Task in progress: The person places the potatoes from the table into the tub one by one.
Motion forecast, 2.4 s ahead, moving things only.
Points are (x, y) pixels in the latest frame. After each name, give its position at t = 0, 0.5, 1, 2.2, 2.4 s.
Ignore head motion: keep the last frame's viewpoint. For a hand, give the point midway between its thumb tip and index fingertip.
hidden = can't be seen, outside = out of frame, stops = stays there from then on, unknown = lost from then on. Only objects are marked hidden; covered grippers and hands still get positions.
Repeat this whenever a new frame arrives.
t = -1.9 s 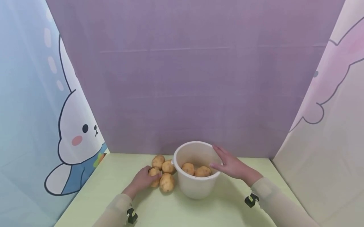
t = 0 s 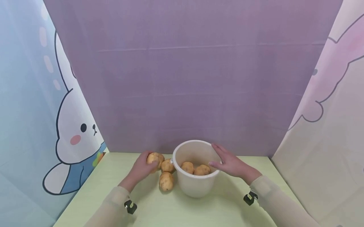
yellow-brown potato: (153, 161) (154, 154) (158, 149) (175, 145) (178, 145)
left hand: (154, 158) (156, 153) (159, 148) (177, 145) (181, 146)

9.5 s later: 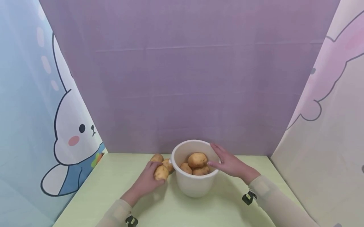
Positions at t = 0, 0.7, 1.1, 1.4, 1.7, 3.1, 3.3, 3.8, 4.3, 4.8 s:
yellow-brown potato: (162, 174) (156, 161) (156, 158) (158, 155) (161, 153) (180, 154) (184, 155) (191, 158) (195, 160) (198, 161)
left hand: (162, 173) (157, 159) (157, 156) (159, 154) (163, 152) (183, 153) (187, 155) (193, 158) (197, 160) (199, 161)

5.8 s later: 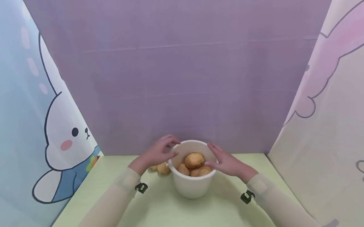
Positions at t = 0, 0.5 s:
left hand: (178, 150) (157, 156)

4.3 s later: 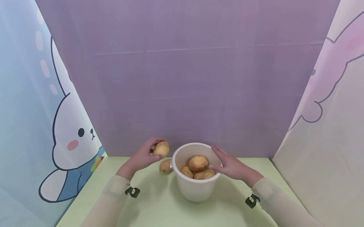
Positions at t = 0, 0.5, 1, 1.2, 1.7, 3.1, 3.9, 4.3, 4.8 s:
yellow-brown potato: (161, 149) (171, 152) (181, 155) (184, 155) (188, 158) (194, 167) (187, 170) stops
left hand: (164, 149) (173, 151) (184, 154) (187, 155) (191, 158) (195, 164) (173, 148) (169, 157) (171, 160)

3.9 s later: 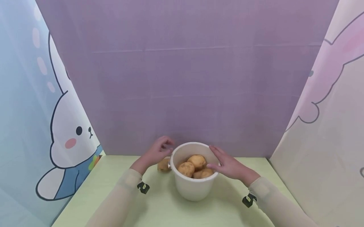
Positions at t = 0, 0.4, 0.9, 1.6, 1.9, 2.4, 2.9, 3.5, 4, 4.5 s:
yellow-brown potato: (164, 165) (164, 165) (164, 165) (164, 163) (164, 163) (160, 154) (160, 147) (174, 148) (188, 156) (193, 159)
left hand: (172, 147) (167, 156) (169, 159) (169, 163) (168, 162) (162, 154) (162, 146) (177, 148) (191, 157) (195, 160)

